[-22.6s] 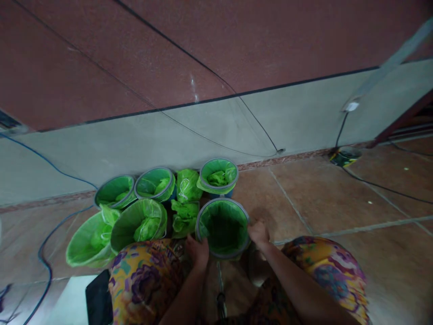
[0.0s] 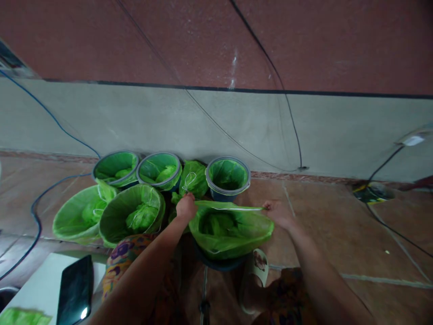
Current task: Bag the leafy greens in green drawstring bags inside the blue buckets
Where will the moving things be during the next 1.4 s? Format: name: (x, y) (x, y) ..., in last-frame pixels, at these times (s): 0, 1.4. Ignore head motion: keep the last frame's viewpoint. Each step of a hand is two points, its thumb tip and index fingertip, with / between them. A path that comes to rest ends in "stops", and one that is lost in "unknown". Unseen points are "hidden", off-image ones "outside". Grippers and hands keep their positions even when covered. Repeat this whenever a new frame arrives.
left hand: (192, 206)/(195, 201) (229, 206)/(230, 199)
right hand: (260, 212)/(261, 213) (251, 208)/(252, 209)

